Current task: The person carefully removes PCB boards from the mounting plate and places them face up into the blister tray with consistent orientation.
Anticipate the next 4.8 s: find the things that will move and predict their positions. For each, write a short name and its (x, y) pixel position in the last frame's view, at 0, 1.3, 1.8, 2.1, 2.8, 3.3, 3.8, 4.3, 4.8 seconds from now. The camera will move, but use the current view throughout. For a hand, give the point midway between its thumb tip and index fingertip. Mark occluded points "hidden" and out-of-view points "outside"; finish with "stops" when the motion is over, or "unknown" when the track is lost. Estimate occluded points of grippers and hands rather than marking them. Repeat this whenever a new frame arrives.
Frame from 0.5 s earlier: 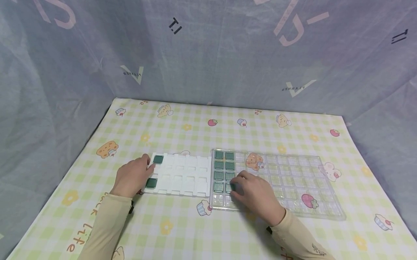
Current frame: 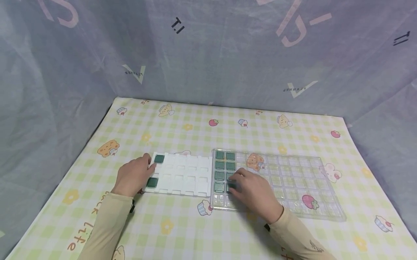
right hand: (230, 186) (196, 167) (178, 163) (169, 161) (162, 163) stops

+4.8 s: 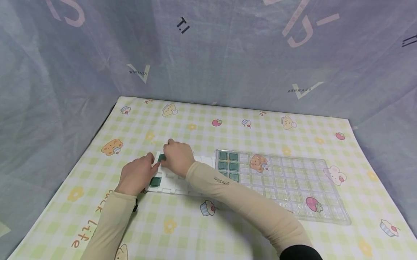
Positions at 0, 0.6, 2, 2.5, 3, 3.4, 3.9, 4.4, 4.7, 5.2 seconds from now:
small green square PCB board: (162, 158) (168, 159) (195, 178) (208, 194) (219, 197) (222, 199) stops
right hand: (165, 161) (171, 160) (199, 180) (212, 195) (223, 200) (227, 202) (226, 202) stops

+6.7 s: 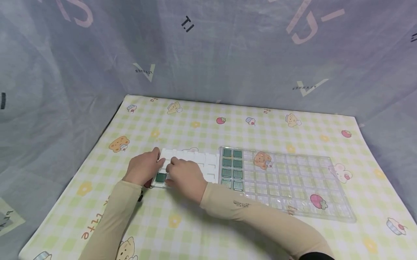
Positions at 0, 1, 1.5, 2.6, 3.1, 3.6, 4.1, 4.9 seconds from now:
small green square PCB board: (161, 178) (160, 177) (159, 177) (165, 178) (182, 179) (199, 189) (221, 193) (237, 198)
right hand: (169, 178) (164, 179) (164, 179) (170, 179) (185, 181) (203, 191) (225, 195) (242, 200)

